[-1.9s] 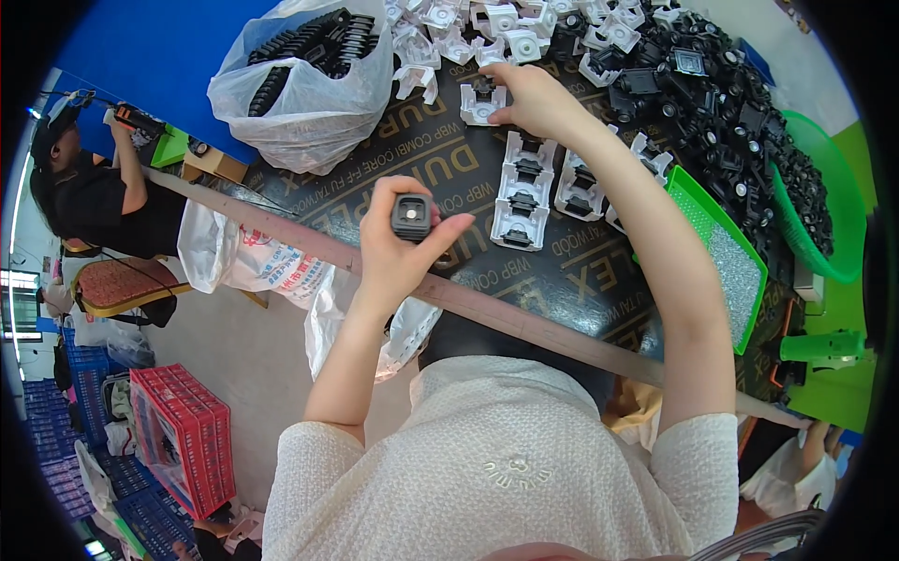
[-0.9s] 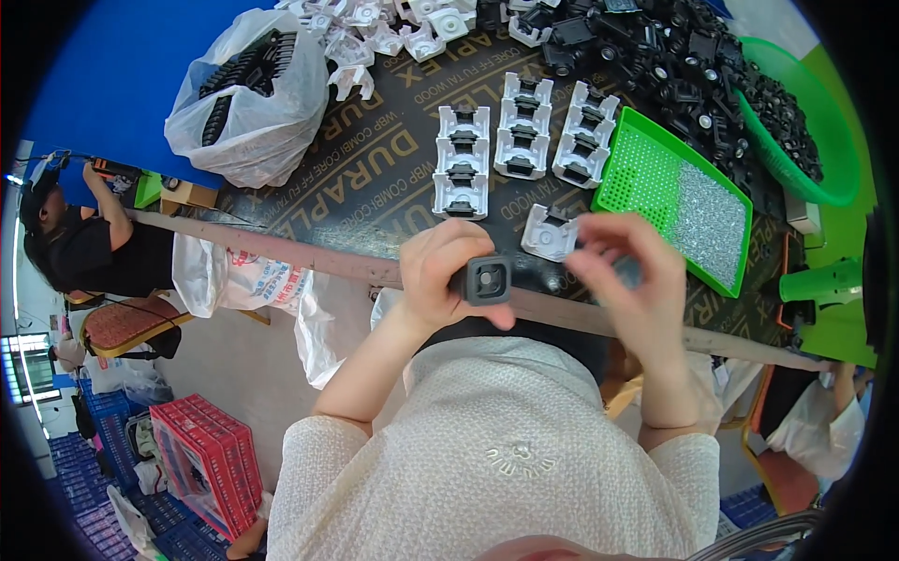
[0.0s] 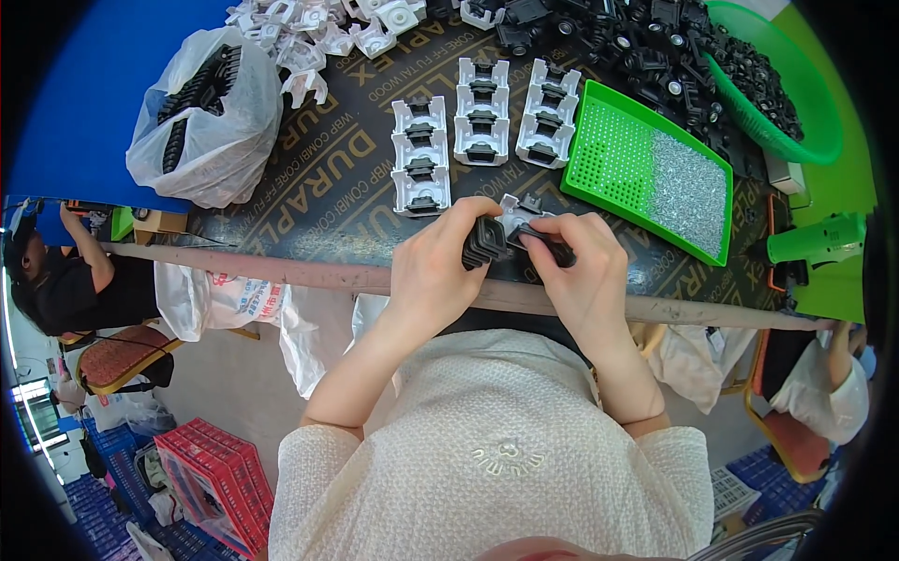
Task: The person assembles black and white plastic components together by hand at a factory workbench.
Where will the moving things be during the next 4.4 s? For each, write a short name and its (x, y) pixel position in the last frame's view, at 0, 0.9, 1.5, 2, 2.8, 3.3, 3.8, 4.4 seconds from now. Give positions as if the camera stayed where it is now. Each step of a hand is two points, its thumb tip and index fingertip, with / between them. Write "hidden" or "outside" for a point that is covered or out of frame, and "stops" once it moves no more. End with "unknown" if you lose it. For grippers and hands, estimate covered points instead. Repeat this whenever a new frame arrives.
stack of black square plates: (483, 241) (486, 245) (486, 243) (486, 245) (294, 193) (266, 210) stops
row of white cab shells with black inserts: (420, 156) (420, 156) (420, 156) (420, 156) (420, 156) (420, 156) (420, 156) (407, 123)
left hand: (490, 247)/(487, 212) (499, 251)/(490, 216) (500, 250)/(490, 216) (500, 251)/(489, 216) (344, 186)/(292, 164) (357, 101)/(323, 75) (385, 51)/(349, 30) (407, 186)/(409, 100)
right hand: (532, 239)/(540, 227) (534, 244)/(536, 228) (529, 246)/(533, 231) (531, 248)/(534, 231) (535, 254)/(531, 228) (532, 264)/(533, 236) (536, 270)/(536, 250) (554, 175)/(544, 96)

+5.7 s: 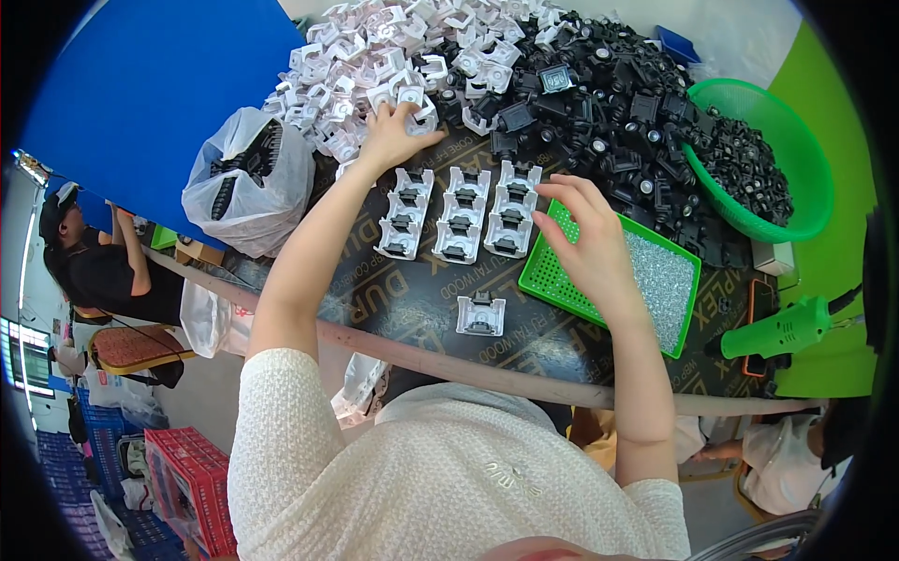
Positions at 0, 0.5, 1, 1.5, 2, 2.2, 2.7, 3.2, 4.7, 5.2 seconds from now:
white plastic cab shell: (480, 316) (480, 316) (480, 316) (480, 316) (480, 316) (480, 316) (480, 316) (480, 316) (477, 310) (457, 293)
white plastic cab shell: hidden (398, 106) (405, 128) (407, 318) (422, 319) (425, 320) (427, 315) (426, 311) (450, 349) (450, 326)
white plastic cab shell: hidden (422, 90) (444, 109) (566, 340) (573, 364) stops
small black plastic clip: hidden hidden hidden hidden hidden hidden hidden (543, 135) (457, 330) (444, 320)
left hand: (429, 145)/(411, 110) (408, 105)/(398, 102) (406, 117)/(410, 119) (411, 345)/(419, 287) (439, 351)/(438, 294) (443, 348)/(434, 287) (448, 350)/(427, 270) (451, 343)/(425, 269) (484, 378)/(446, 303) (484, 352)/(453, 290)
right hand: (540, 218)/(544, 190) (545, 211)/(547, 193) (522, 230)/(538, 163) (539, 382)/(563, 307) (659, 257)/(685, 224) (741, 144)/(745, 142) (757, 158)/(762, 157) (560, 137)/(558, 130) (512, 342)/(488, 286) (514, 303)/(482, 267)

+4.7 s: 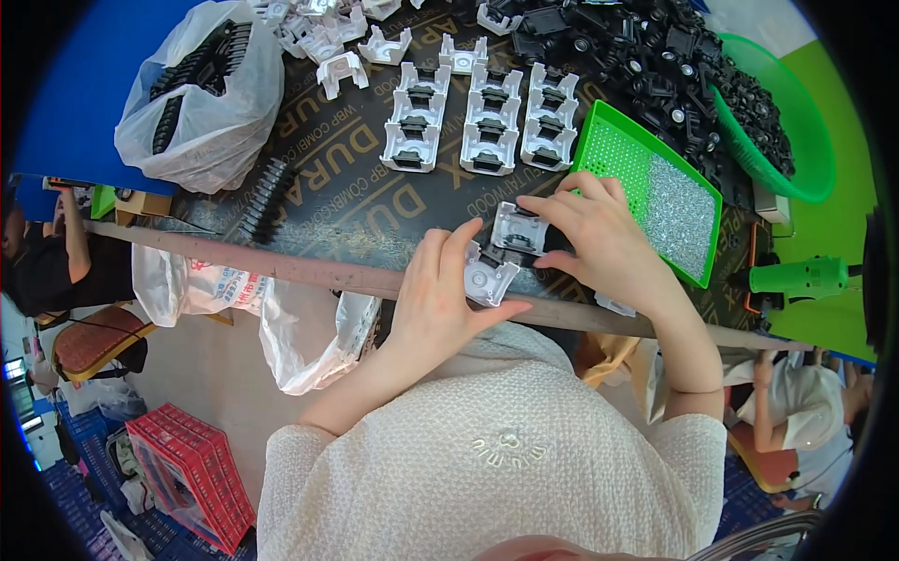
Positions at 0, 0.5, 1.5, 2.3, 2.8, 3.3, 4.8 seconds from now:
stack of black square plates: (264, 199) (264, 199) (264, 199) (264, 199) (264, 199) (264, 199) (514, 255)
white plastic cab shell: (520, 230) (493, 210) (440, 198) stops
white plastic cab shell: (487, 278) (481, 250) (449, 242) stops
white plastic cab shell: (615, 303) (615, 303) (615, 303) (566, 271) (567, 271) (562, 271) (579, 271)
small black plastic clip: (493, 255) (478, 243) (446, 220) stops
left hand: (519, 309)/(477, 223) (513, 279)/(480, 207) (537, 320)/(543, 257) (553, 296)/(546, 196) (555, 295)/(551, 199) (553, 296)/(548, 198) (510, 282)/(517, 215)
right hand: (548, 266)/(524, 203) (555, 223)/(521, 180) (752, 89)/(759, 91) (572, 253)/(583, 243) (584, 260)/(578, 248) (576, 259)/(571, 250) (516, 305)/(545, 219)

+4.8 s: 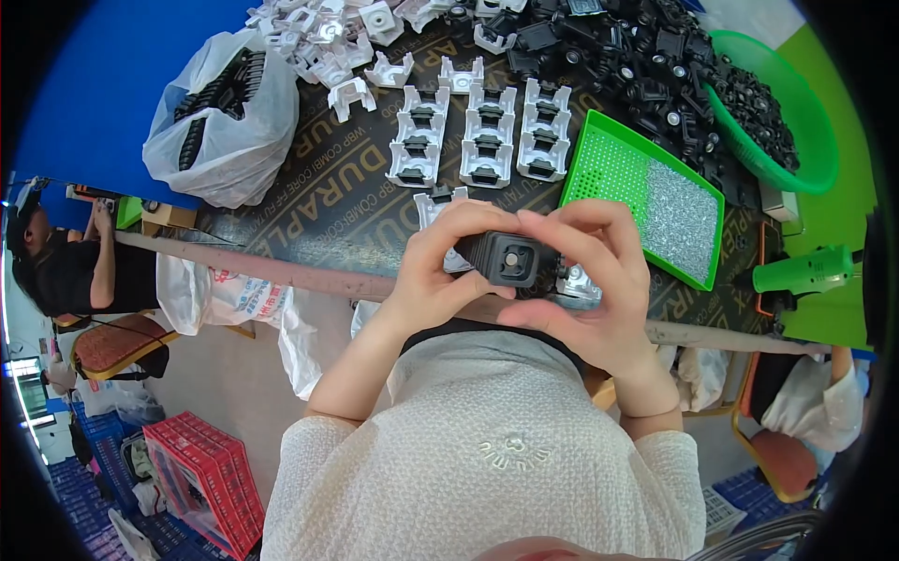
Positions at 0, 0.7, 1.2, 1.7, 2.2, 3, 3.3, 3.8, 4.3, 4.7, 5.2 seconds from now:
stack of black square plates: (503, 258) (365, 261) (407, 271) (412, 273) (415, 273) (420, 271) (419, 271) (422, 269) (457, 276) (447, 268) (461, 298)
white plastic cab shell: (450, 251) (450, 251) (448, 249) (450, 251) (452, 252) (453, 249) (451, 248) (455, 246) (456, 234) stops
white plastic cab shell: (577, 282) (577, 282) (577, 282) (577, 282) (577, 282) (577, 282) (577, 282) (577, 282) (545, 272) (499, 259) (496, 250)
black square plate: hidden (490, 241) (455, 258) (457, 262) (458, 260) (460, 252) (461, 254) hidden hidden hidden hidden
left hand: (507, 287)/(508, 222) (427, 281)/(372, 227) (433, 278)/(423, 237) (433, 282)/(429, 241) (435, 283)/(433, 239) (438, 284)/(438, 236) (439, 283)/(438, 235) (440, 284)/(440, 237) (472, 288)/(469, 250) (457, 285)/(462, 240) (484, 368)/(485, 267)
right hand: (507, 306)/(526, 221) (503, 248)/(502, 230) (460, 264)/(460, 257) (472, 267)/(461, 261) (477, 258)/(457, 241) (491, 250)/(486, 253) (496, 254)/(496, 264) (492, 268)/(484, 263) (550, 306)/(562, 254) (496, 301)/(509, 238) (502, 314)/(527, 254)

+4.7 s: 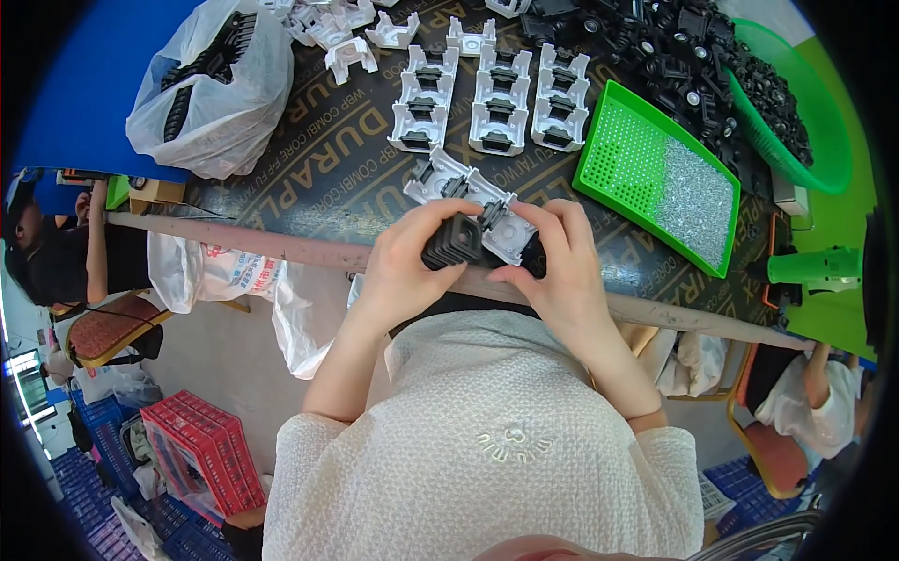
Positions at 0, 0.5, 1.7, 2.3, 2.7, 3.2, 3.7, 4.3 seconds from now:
stack of black square plates: (454, 241) (473, 274) (474, 262) (473, 259) (464, 266) (459, 267) stops
white plastic cab shell: (510, 233) (511, 223) (504, 235) (503, 233) (502, 238) (492, 241) stops
left hand: (463, 259)/(470, 210) (494, 352)/(498, 242) (508, 270)/(473, 234) (505, 267)/(471, 231) (497, 269)/(465, 238) (491, 275)/(459, 239) stops
right hand: (504, 277)/(521, 210) (514, 294)/(545, 229) (529, 248)/(525, 241) (533, 251)/(528, 244) (593, 199)/(572, 181) (525, 257)/(520, 245) (526, 254)/(516, 246) (572, 214)/(552, 190)

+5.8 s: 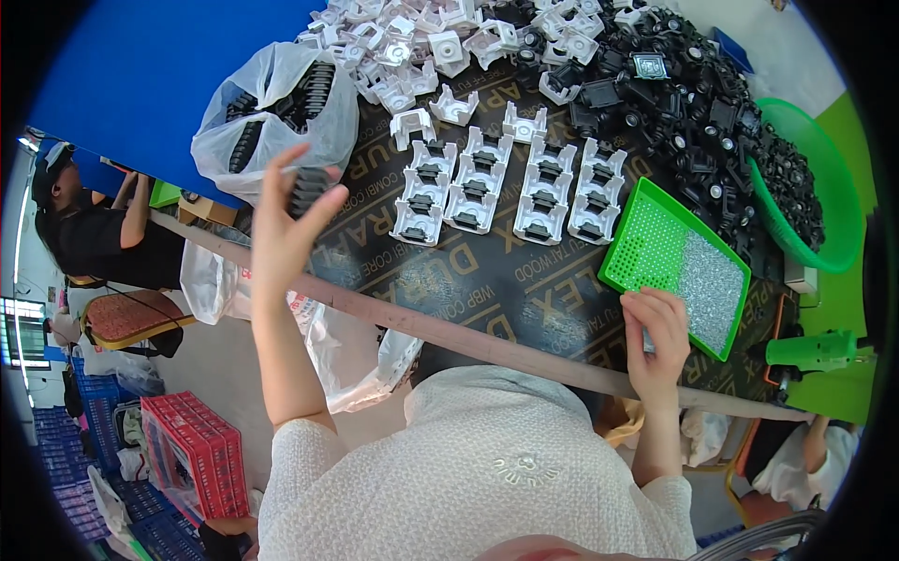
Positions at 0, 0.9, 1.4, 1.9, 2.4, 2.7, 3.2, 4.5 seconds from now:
stack of black square plates: (312, 192) (270, 110) (249, 110) (249, 110) (249, 110) (249, 110) (249, 110) hidden
black wheeled toy chassis: (649, 65) (647, 67) (600, 133) (499, 297) (485, 304) stops
black wheeled toy chassis: hidden hidden (639, 134) (600, 339) (603, 344) (598, 325) (598, 338) (609, 324)
left hand: (343, 194)/(316, 154) (271, 100)/(255, 75) (522, 258)/(508, 162) (517, 322)/(497, 258) (560, 361)/(563, 309) (566, 344)/(590, 314) (574, 357)/(605, 303) (582, 357)/(611, 286)
right hand: (625, 313)/(624, 298) (637, 82)/(664, 48) (622, 161)/(614, 110) (615, 336)/(618, 304) (615, 345)/(618, 312) (610, 355)/(613, 348) (596, 362)/(611, 335) (595, 353)/(603, 328)

